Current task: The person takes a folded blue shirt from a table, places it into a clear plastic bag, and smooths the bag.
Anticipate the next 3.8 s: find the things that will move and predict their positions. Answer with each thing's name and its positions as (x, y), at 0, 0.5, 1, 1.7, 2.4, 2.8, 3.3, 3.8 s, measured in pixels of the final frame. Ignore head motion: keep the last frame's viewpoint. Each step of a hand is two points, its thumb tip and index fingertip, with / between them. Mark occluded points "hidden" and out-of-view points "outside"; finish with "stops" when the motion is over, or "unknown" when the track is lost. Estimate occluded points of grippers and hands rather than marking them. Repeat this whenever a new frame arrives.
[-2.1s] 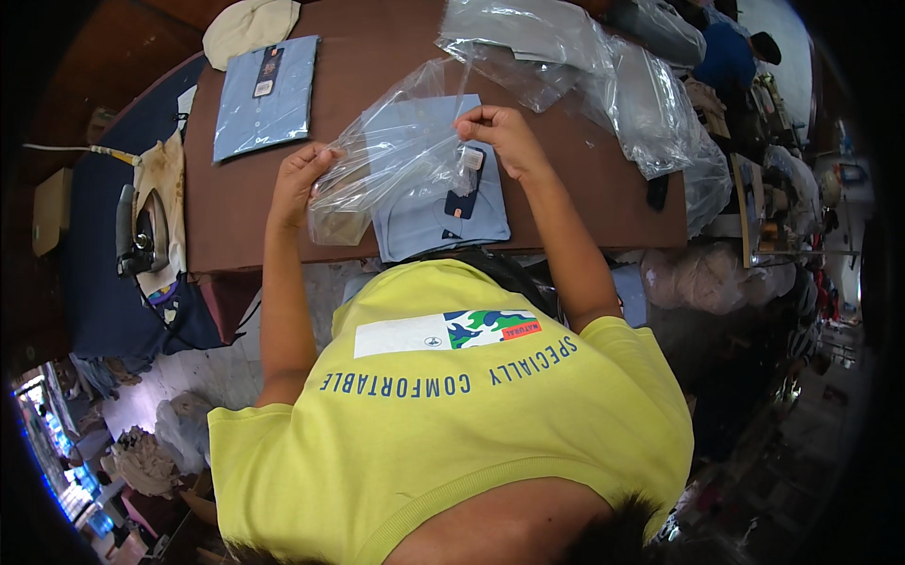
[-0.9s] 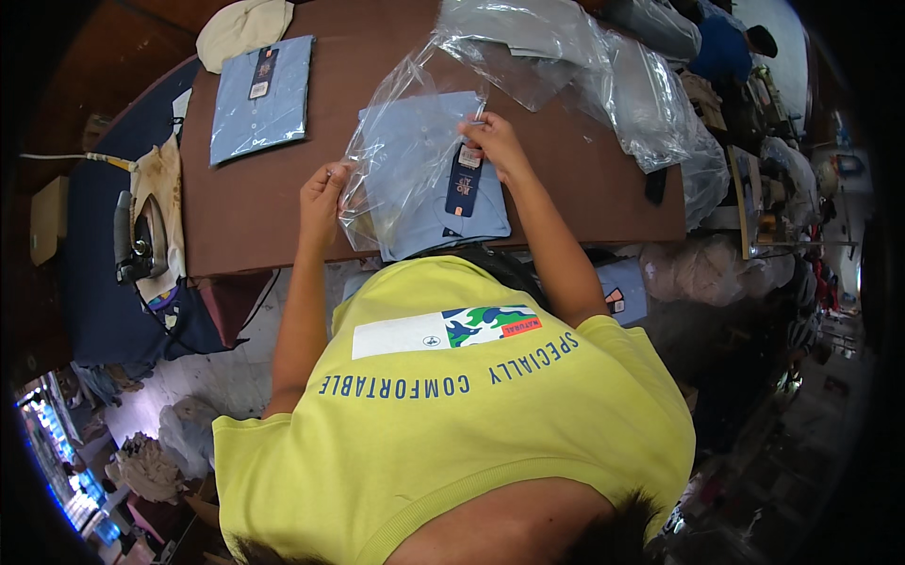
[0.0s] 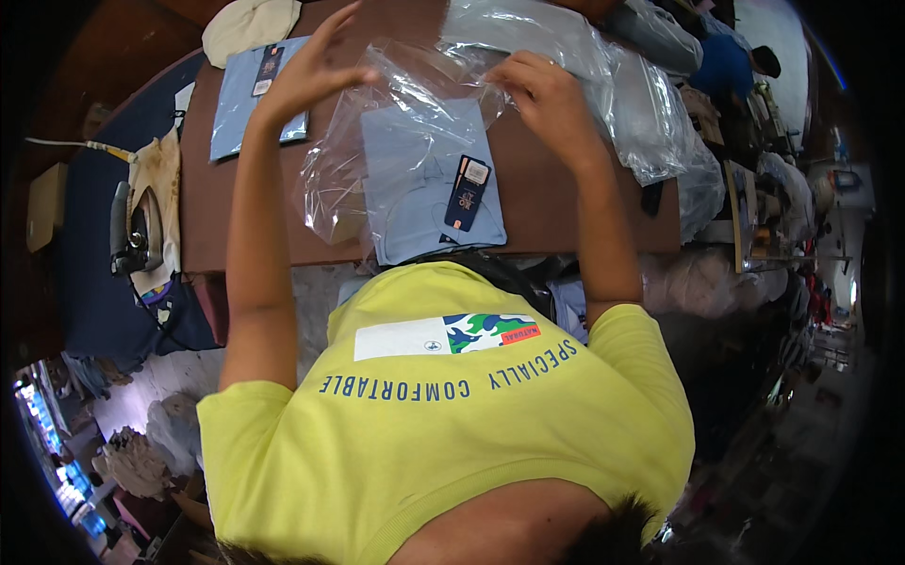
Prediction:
clear plastic bag: (393, 134) (402, 139) (417, 79) (421, 47) (420, 61) (419, 68) (421, 70) (418, 55)
left hand: (370, 85)/(354, 9) (409, 78)/(467, 52) (398, 17)/outside (380, 115)/(383, 113) (367, 131)/(370, 126) (367, 135)/(367, 133) (370, 142)/(373, 135) (375, 126)/(376, 121)
right hand: (506, 85)/(495, 75) (527, 78)/(486, 78) (511, 6)/outside (482, 106)/(476, 98) (484, 137)/(487, 134) (483, 129)/(483, 128) (497, 122)/(489, 124) (479, 99)/(476, 93)

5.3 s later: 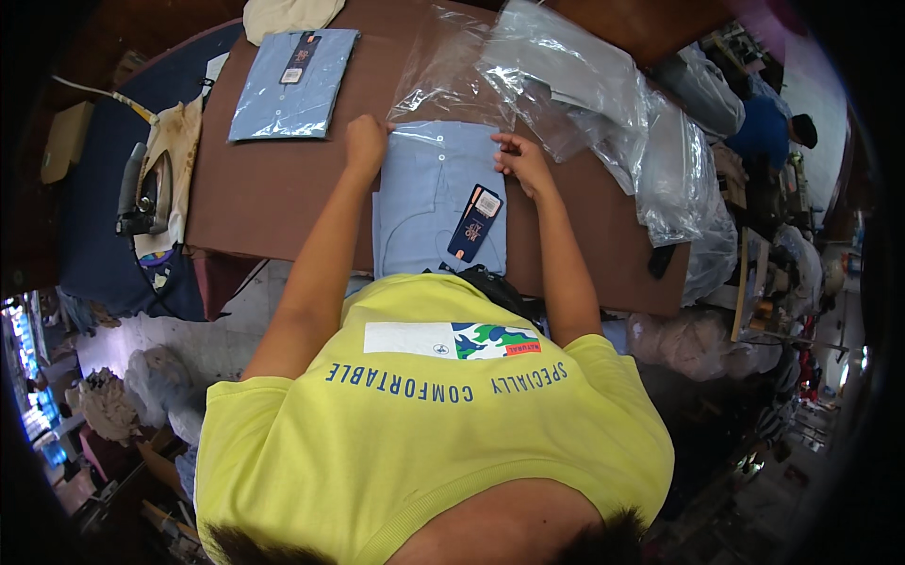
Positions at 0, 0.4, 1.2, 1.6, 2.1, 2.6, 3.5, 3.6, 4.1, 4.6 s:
clear plastic bag: (452, 78) (449, 76) (439, 112) (439, 133) (437, 169) (439, 178) (439, 185) (443, 182) (440, 154) (438, 153)
folded blue shirt with tag: (440, 198) (439, 197) (441, 195) (441, 200) (439, 199) (442, 200) (442, 200) (445, 193) (441, 159) (439, 158)
left hand: (393, 126)/(378, 128) (381, 121)/(382, 124) (382, 188)/(370, 175) (385, 214)/(378, 191) (382, 245)/(378, 232) (373, 203)/(370, 197) (391, 255)/(389, 256) (391, 244)/(391, 239) (381, 244)/(375, 200) (411, 242)/(419, 226)
right hand: (496, 158)/(492, 140) (493, 157)/(489, 137) (502, 186)/(497, 164) (501, 208)/(498, 184) (502, 234)/(502, 211) (509, 204)/(507, 194) (496, 254)/(499, 244) (498, 242)/(499, 231) (495, 249)/(512, 208) (499, 228)/(508, 215)

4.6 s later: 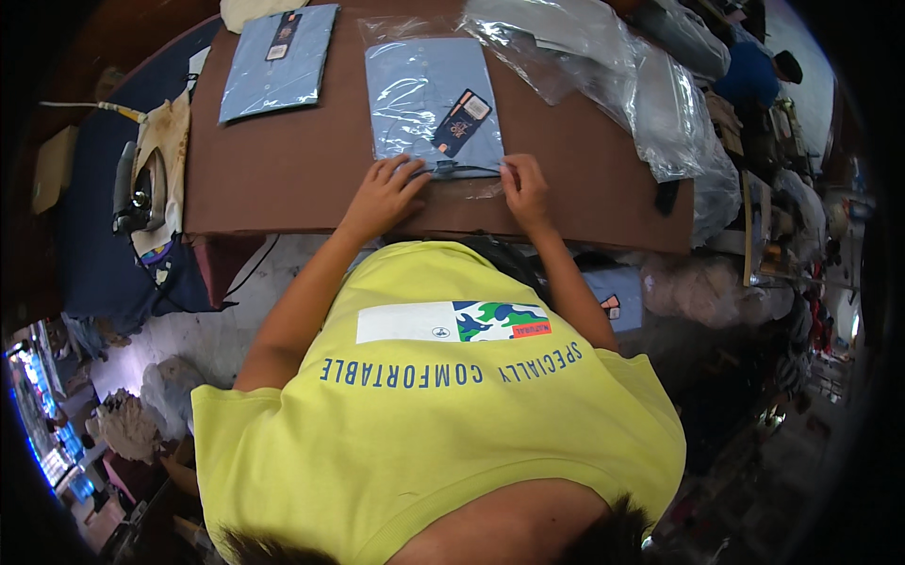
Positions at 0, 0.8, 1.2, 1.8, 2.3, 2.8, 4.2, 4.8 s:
clear plastic bag: (431, 105) (431, 108) (431, 104) (432, 105) (431, 104) (433, 116) (471, 110) (470, 119)
folded blue shirt with tag: (433, 109) (432, 111) (432, 109) (432, 108) (430, 94) (433, 106) (433, 106) (472, 106)
left hand: (414, 195)/(420, 177) (439, 185)/(441, 165) (428, 172)/(430, 162) (424, 182)/(434, 164) (428, 206)/(454, 180) (406, 232)/(424, 216) (403, 187)/(406, 182) (466, 206)/(479, 177)
right hand: (501, 172)/(508, 158) (489, 196)/(476, 174) (468, 195)/(455, 168) (443, 180)/(436, 148) (423, 146)/(417, 113) (471, 225)/(470, 198) (453, 199)/(456, 177) (496, 175)/(484, 148)

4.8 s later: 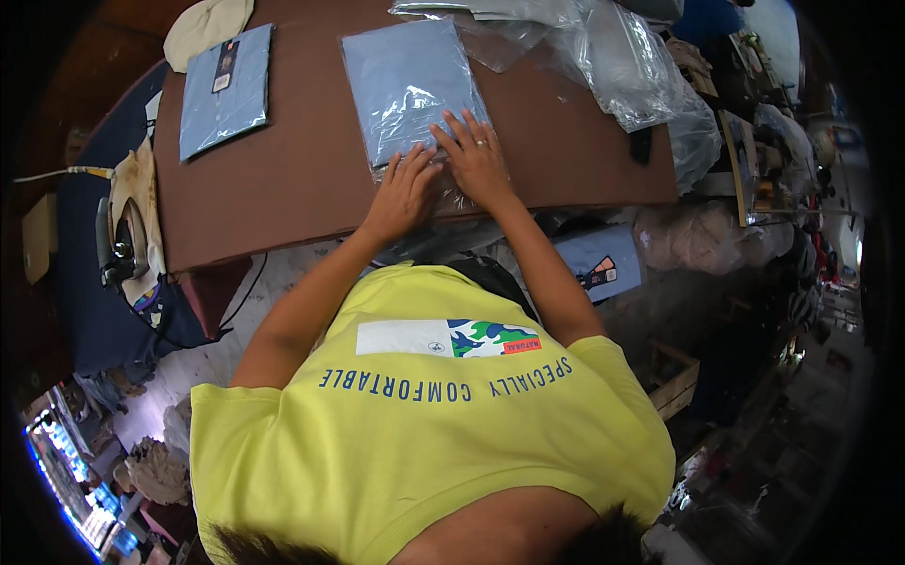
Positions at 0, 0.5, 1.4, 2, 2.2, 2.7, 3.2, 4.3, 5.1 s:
clear plastic bag: (417, 106) (410, 118) (412, 133) (408, 118) (407, 117) (403, 117) (401, 109) stops
folded blue shirt with tag: (416, 92) (408, 103) (412, 120) (408, 114) (407, 114) (403, 116) (402, 109) stops
left hand: (430, 193)/(437, 162) (390, 253)/(400, 210) (361, 224)/(361, 215) (348, 162)/(340, 161) (344, 157)/(337, 157) (333, 163)/(326, 161) (344, 131)/(335, 133) (341, 116)/(336, 134) (334, 127)/(341, 131)
right hand: (455, 157)/(436, 131) (437, 173)/(425, 138) (489, 223)/(470, 197) (466, 218)/(465, 179) (464, 217)/(462, 175) (468, 171)/(467, 168) (467, 130)/(467, 132) (463, 110)/(467, 129) (460, 131)/(460, 124)

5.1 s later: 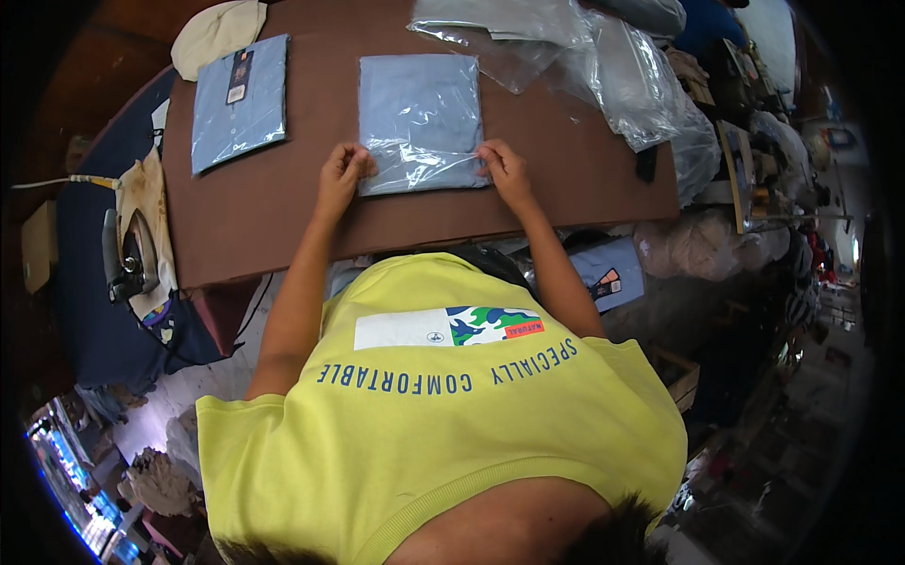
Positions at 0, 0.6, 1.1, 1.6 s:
clear plastic bag: (421, 124) (425, 114) (426, 112) (429, 108)
folded blue shirt with tag: (421, 124) (425, 114) (426, 112) (429, 108)
left hand: (357, 146)/(362, 149) (362, 113)/(356, 121) (374, 118)/(358, 126) (366, 108)/(357, 117)
right hand: (480, 152)/(479, 145) (482, 120)/(479, 123) (480, 118)/(482, 133) (487, 115)/(486, 129)

